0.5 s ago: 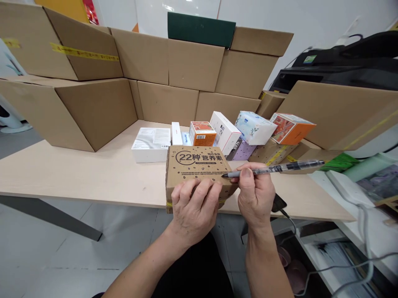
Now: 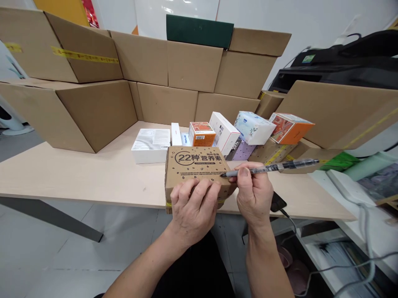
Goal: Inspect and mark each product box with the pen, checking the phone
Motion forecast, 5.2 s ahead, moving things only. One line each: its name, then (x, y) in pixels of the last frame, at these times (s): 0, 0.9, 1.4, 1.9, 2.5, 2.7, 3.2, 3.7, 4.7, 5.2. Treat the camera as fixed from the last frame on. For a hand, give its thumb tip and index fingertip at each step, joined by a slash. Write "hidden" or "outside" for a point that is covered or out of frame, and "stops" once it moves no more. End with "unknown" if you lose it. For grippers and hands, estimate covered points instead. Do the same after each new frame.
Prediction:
gray marker pen: (269, 169) (240, 189) (230, 195) stops
black smartphone: (277, 201) (277, 201) (264, 188) (271, 207) (256, 229) (253, 228) (247, 225) (241, 219) (266, 222) (269, 197)
left hand: (212, 193)/(218, 184) (209, 186)/(217, 178) (210, 185)/(215, 177) (208, 187)/(217, 176) (233, 236)/(233, 210) (229, 235)/(230, 209) (218, 221)/(221, 201) (216, 219)/(220, 198) (245, 235)/(250, 207) (182, 192)/(178, 172)
right hand: (240, 169)/(236, 170) (223, 184)/(225, 185) (262, 197)/(272, 183) (262, 214)/(283, 195) (230, 239)/(264, 218) (230, 240)/(261, 220) (220, 242)/(245, 225) (219, 241)/(234, 224) unknown

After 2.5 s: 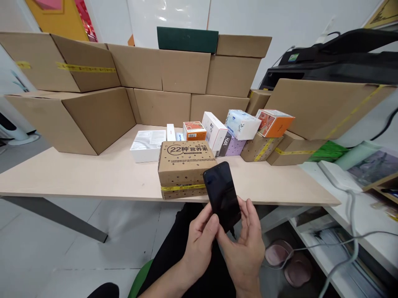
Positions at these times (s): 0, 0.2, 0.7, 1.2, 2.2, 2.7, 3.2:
black smartphone: (222, 196) (220, 196) (212, 191) (211, 190) (234, 193) (255, 185) (253, 182)
left hand: (217, 215)/(219, 195) (214, 214)/(217, 195) (203, 203)/(208, 188) (202, 201)/(207, 185) (225, 211)/(230, 189) (174, 181)/(169, 164) (171, 178)/(168, 162)
right hand: (217, 220)/(245, 200) (217, 221)/(241, 202) (208, 221)/(223, 202) (207, 221)/(216, 203) unknown

